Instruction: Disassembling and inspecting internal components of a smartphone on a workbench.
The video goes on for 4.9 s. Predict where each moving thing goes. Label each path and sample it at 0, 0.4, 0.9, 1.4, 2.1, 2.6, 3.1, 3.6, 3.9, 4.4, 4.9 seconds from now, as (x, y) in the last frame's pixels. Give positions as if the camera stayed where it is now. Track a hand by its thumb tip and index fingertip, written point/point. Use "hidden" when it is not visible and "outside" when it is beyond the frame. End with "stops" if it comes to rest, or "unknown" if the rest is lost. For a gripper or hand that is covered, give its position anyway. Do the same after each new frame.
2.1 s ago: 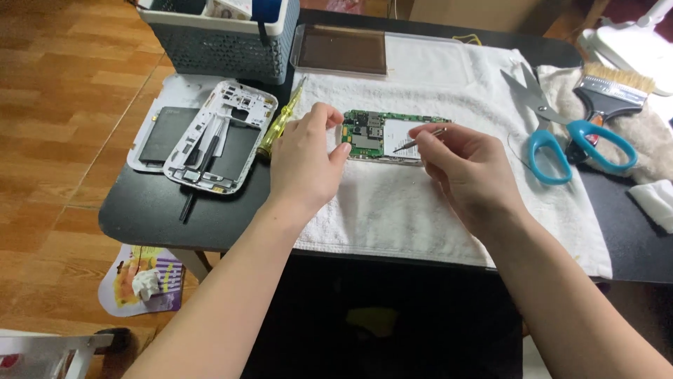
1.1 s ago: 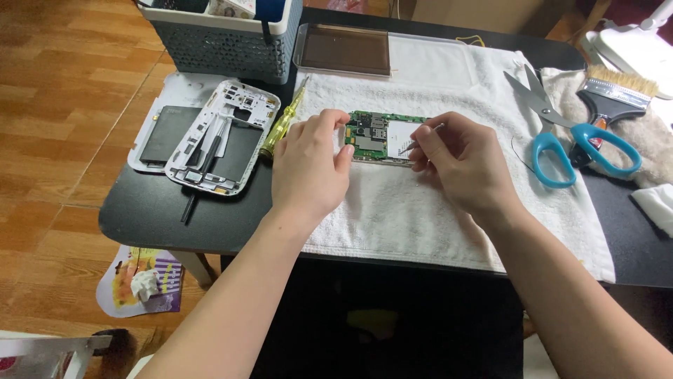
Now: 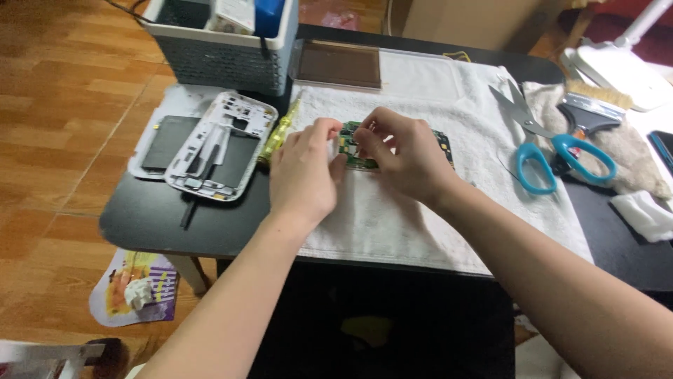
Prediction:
small silver screwdriver: (368, 137) (364, 134) (363, 134) hidden hidden hidden (344, 136) (350, 136) (359, 134) (377, 118) (387, 111)
left hand: (344, 156)/(339, 131) (343, 156)/(339, 133) (342, 155)/(339, 134) (339, 157)/(337, 134) (339, 159)/(333, 140) (338, 158)/(335, 148) (347, 165)/(345, 155) (346, 162)/(345, 152) (341, 166)/(344, 158) (348, 131)/(348, 130) (348, 122)/(336, 104)
right hand: (357, 133)/(363, 138) (355, 133)/(356, 142) (352, 133)/(357, 143) (356, 141)/(358, 155) (352, 142)/(341, 136) (341, 144)/(333, 132) (359, 149)/(337, 132) (361, 146)/(343, 131) (367, 143)/(349, 122) (377, 123)/(377, 95) (391, 96)/(381, 111)

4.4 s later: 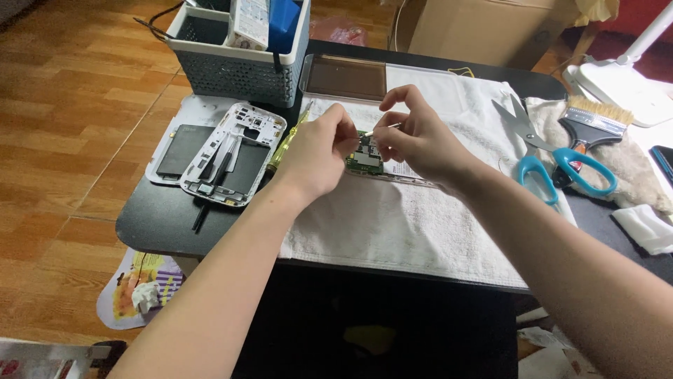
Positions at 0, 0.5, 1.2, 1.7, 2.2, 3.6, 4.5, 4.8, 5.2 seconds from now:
small silver screwdriver: (381, 131) (390, 123) (377, 110) (374, 102) (380, 99) (378, 95) hidden hidden hidden
left hand: (353, 143)/(353, 142) (353, 134)/(341, 117) (351, 111)/(335, 104) (352, 110)/(337, 101) (357, 102)/(339, 100) (338, 127)/(333, 112) (343, 151)/(345, 124) stops
right hand: (380, 135)/(381, 108) (394, 110)/(385, 124) (379, 95)/(366, 109) (371, 85)/(360, 105) (383, 84)/(365, 108) (374, 77)/(370, 97) (342, 137)/(347, 141) (342, 138)/(347, 142) (348, 138)/(352, 141)

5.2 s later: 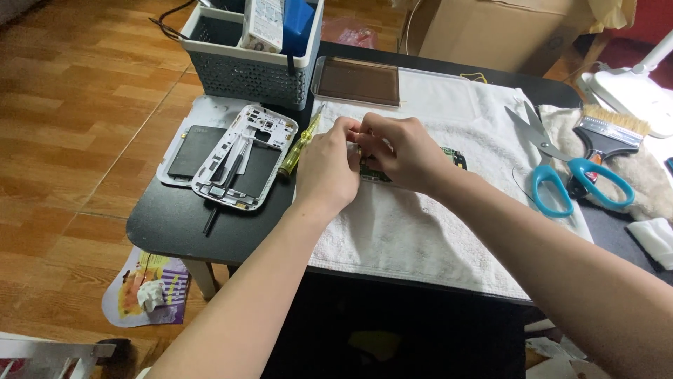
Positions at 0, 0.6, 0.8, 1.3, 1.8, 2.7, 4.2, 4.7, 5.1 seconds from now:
right hand: (362, 142)/(366, 146) (364, 143)/(367, 150) (365, 132)/(376, 144) (358, 131)/(386, 152) (358, 134)/(362, 134) (383, 146)/(376, 143) (353, 143)/(364, 148) (361, 155)/(388, 157) (359, 151)/(367, 148)

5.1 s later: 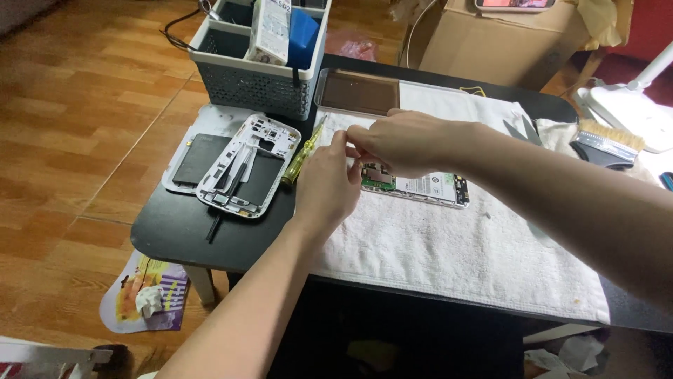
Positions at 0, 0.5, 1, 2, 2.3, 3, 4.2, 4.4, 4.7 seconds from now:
small silver screwdriver: hidden hidden hidden (368, 149) (369, 148) hidden hidden (509, 190) (520, 189)
left hand: (354, 167)/(353, 146) (356, 167)/(356, 143) (355, 171)/(357, 146) (358, 174)/(365, 145) (360, 178)/(368, 136) (361, 175)/(365, 138) (450, 170)/(415, 145) (449, 181)/(415, 150) (477, 180)/(437, 148)
right hand: (364, 159)/(371, 157) (357, 153)/(379, 166) (364, 165)/(379, 158) (372, 148)/(371, 154) (370, 149)/(370, 155) (372, 151)/(377, 155) (513, 188)/(511, 170) (506, 200)/(507, 182) (514, 212)/(522, 182)

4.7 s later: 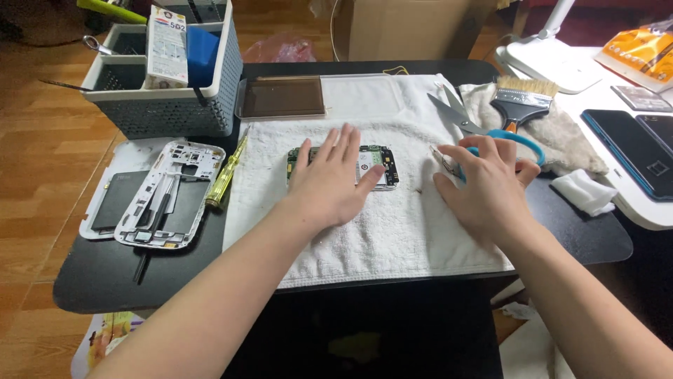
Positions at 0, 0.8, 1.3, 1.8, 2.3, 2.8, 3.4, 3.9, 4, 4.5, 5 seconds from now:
thin black antenna cable: hidden hidden (449, 138) (366, 165) (338, 181) stops
left hand: (386, 160)/(355, 135) (394, 165)/(364, 144) (355, 168)/(335, 139) (297, 172)/(304, 129) (296, 173)/(303, 139) (310, 177)/(299, 139) (327, 179)/(300, 135) (320, 178)/(302, 140) (319, 176)/(303, 142) (320, 176)/(304, 143) (311, 176)/(303, 145)
right hand: (439, 181)/(443, 149) (458, 174)/(463, 171) (452, 117)/(444, 121) (367, 173)/(362, 161) (337, 186)/(331, 179) (340, 188)/(334, 183) (340, 185)/(331, 179) (329, 185)/(328, 180) stops

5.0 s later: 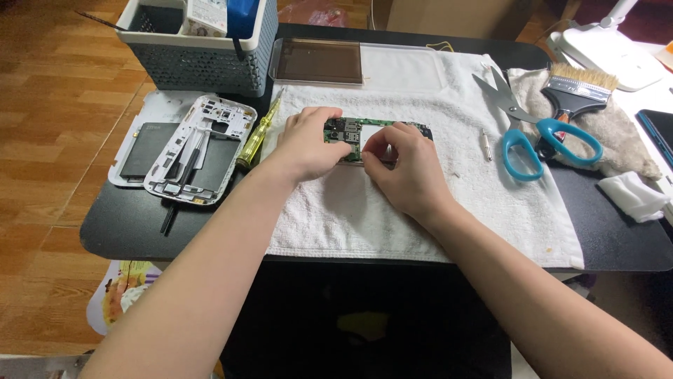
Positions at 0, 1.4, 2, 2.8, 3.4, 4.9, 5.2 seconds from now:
left hand: (344, 150)/(338, 117) (351, 153)/(342, 112) (351, 152)/(347, 115) (353, 151)/(346, 114) (356, 151)/(346, 115) (357, 150)/(349, 115) (354, 152)/(353, 116)

